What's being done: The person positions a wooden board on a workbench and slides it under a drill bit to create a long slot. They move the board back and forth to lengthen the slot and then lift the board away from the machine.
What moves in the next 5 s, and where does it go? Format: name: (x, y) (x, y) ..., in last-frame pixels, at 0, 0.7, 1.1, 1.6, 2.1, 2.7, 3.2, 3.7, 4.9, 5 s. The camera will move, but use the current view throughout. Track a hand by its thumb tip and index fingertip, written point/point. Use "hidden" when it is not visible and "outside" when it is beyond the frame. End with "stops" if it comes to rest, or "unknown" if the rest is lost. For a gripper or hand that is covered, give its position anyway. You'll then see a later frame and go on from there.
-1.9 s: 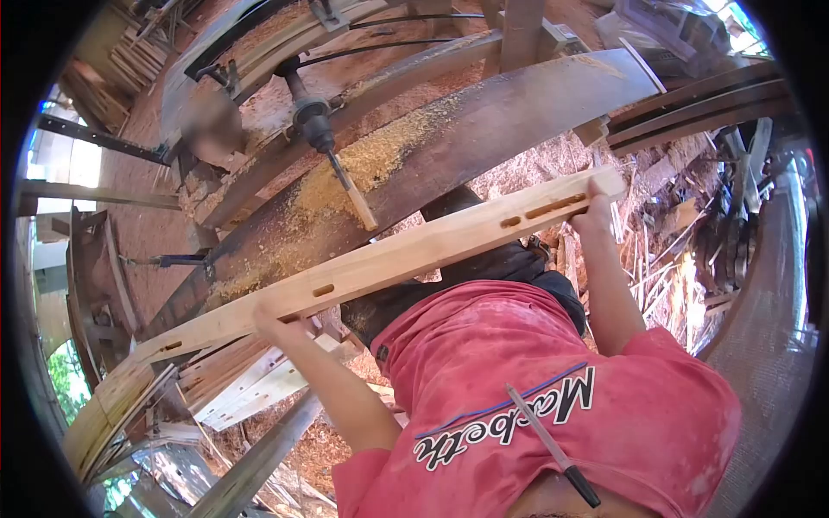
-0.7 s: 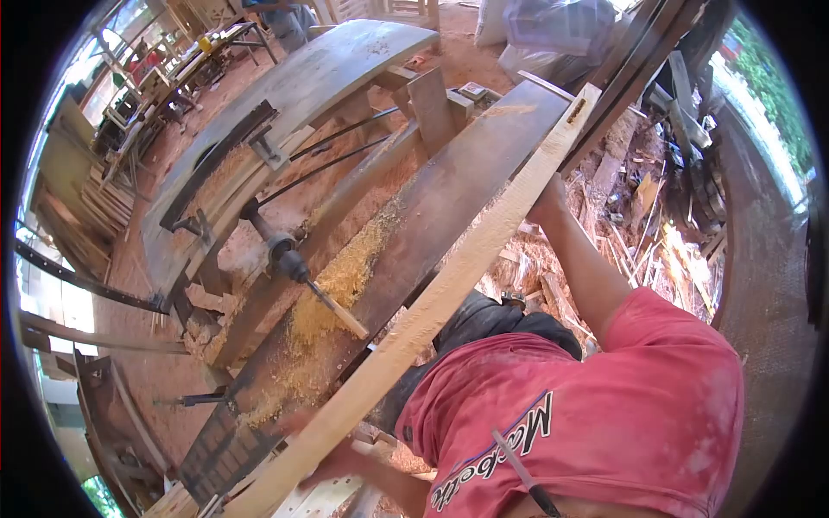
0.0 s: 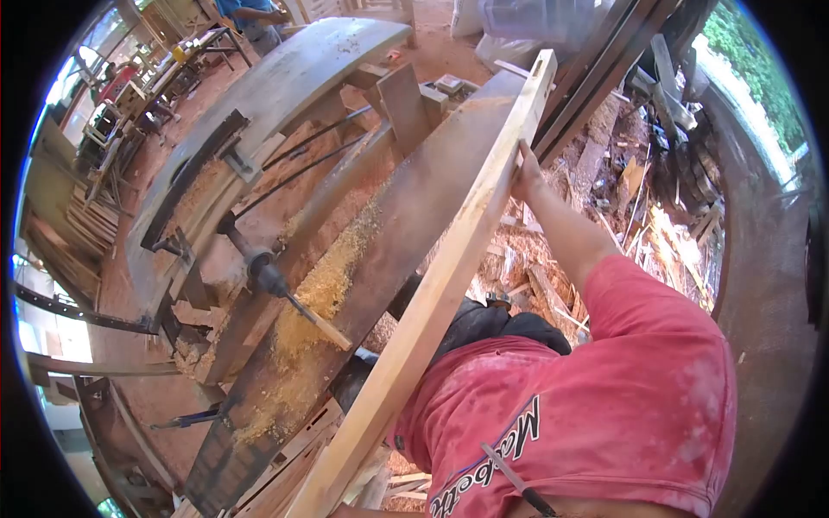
long pale wooden board with slots: (451, 275) (402, 315) (378, 311) (368, 296) (350, 296) (338, 292) (336, 291) (335, 291) (336, 282) (337, 282)
right hand: (522, 138)/(497, 148) (473, 168)/(466, 176) (448, 182)/(464, 180) (422, 205)/(453, 183) (380, 264)/(373, 249) (360, 250)/(362, 245) (359, 250)/(363, 246) (356, 249)/(360, 246) (345, 239)/(352, 237) (345, 240)/(352, 238)

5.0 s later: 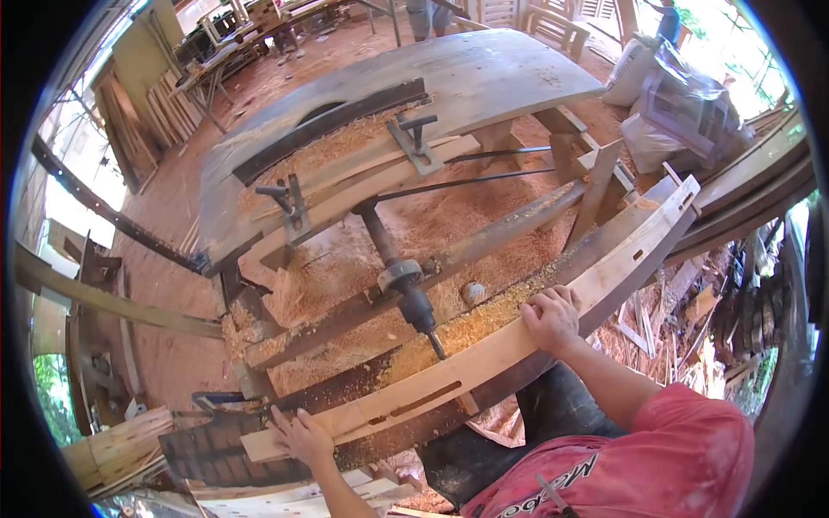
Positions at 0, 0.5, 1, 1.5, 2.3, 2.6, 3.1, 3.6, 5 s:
long pale wooden board with slots: (501, 348) (512, 369) (512, 354) (515, 354) (509, 350) (509, 348) (502, 347) (498, 344) (523, 358)
left hand: (299, 412)/(300, 420) (320, 450)/(320, 452) (364, 427)/(363, 428) (295, 449)/(294, 459) (295, 443)/(298, 452) (293, 443)/(297, 451) (292, 439)/(292, 442) (289, 430)/(284, 436) (302, 460)/(299, 460)
right hand: (528, 309)/(531, 307) (542, 325)/(546, 324) (576, 288)/(578, 286) (532, 332)/(532, 321) (531, 317)/(535, 317) (531, 316)/(534, 317) (529, 316)/(533, 316) (526, 311)/(530, 311) (532, 332)/(537, 329)

